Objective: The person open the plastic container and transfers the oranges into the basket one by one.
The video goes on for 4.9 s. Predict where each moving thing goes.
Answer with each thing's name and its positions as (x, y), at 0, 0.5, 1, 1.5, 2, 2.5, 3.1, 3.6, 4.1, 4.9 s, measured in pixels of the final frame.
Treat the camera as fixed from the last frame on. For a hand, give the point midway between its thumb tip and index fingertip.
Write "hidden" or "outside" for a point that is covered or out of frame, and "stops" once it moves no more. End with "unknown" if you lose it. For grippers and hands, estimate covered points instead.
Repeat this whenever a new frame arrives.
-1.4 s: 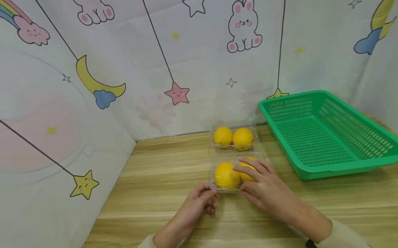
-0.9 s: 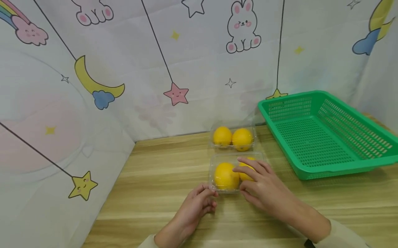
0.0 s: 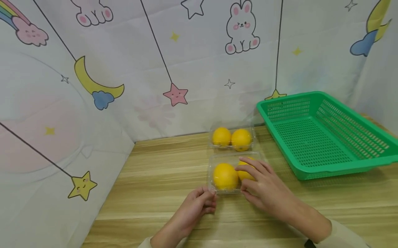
left hand: (213, 192) (209, 183) (227, 181) stops
right hand: (239, 191) (243, 190) (245, 191) (247, 190) (249, 191) (257, 187) (265, 180) (264, 186) stops

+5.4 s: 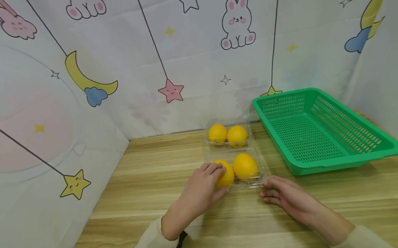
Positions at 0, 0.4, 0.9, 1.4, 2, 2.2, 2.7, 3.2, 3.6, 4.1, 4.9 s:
left hand: (224, 178) (223, 176) (213, 160) (211, 167) (211, 183) (211, 187) (213, 197) (217, 201) stops
right hand: (258, 184) (257, 184) (257, 185) (256, 186) (258, 183) (262, 175) (232, 172) (213, 171) (211, 171) (211, 175) (213, 175)

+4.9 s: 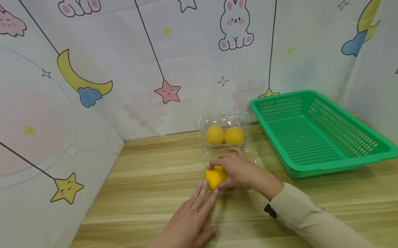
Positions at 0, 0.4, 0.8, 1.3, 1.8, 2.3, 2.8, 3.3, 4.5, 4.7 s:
orange: (217, 177) (217, 177) (217, 177) (217, 177) (217, 170) (227, 156) (258, 142) (285, 138) (298, 149) (297, 151)
right hand: (210, 178) (209, 178) (209, 177) (208, 175) (209, 170) (219, 156) (249, 142) (275, 139) (287, 146) (286, 148)

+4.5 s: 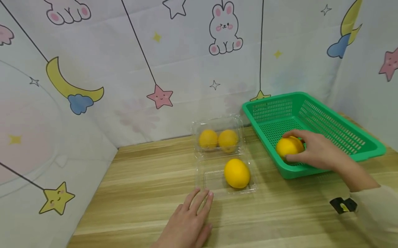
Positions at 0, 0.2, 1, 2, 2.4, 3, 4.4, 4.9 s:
orange: (290, 149) (289, 151) (289, 155) stops
right hand: (279, 147) (277, 149) (277, 153) (273, 153) (273, 152) (273, 145) (224, 170) (221, 171)

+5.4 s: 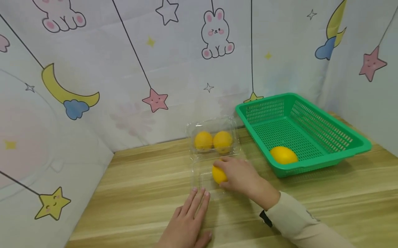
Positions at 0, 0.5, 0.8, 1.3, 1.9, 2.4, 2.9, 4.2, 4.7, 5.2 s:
orange: (225, 174) (225, 173) (226, 173) (225, 174) (225, 173) (224, 172) (223, 169) (261, 128) (271, 127) (271, 128)
left hand: (207, 210) (210, 209) (210, 208) (210, 205) (210, 206) (210, 207) (210, 207) (215, 210) stops
right hand: (214, 174) (215, 174) (215, 175) (216, 175) (216, 174) (213, 172) (214, 169) (254, 126) (265, 124) (263, 124)

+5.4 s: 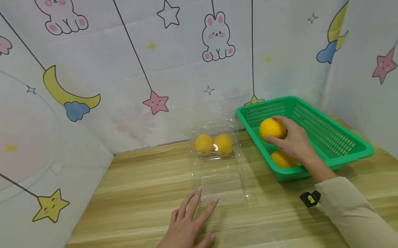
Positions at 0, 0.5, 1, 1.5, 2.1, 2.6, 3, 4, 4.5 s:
orange: (272, 131) (269, 131) (268, 137) (268, 139) stops
right hand: (265, 126) (261, 128) (260, 134) (260, 135) (261, 138) stops

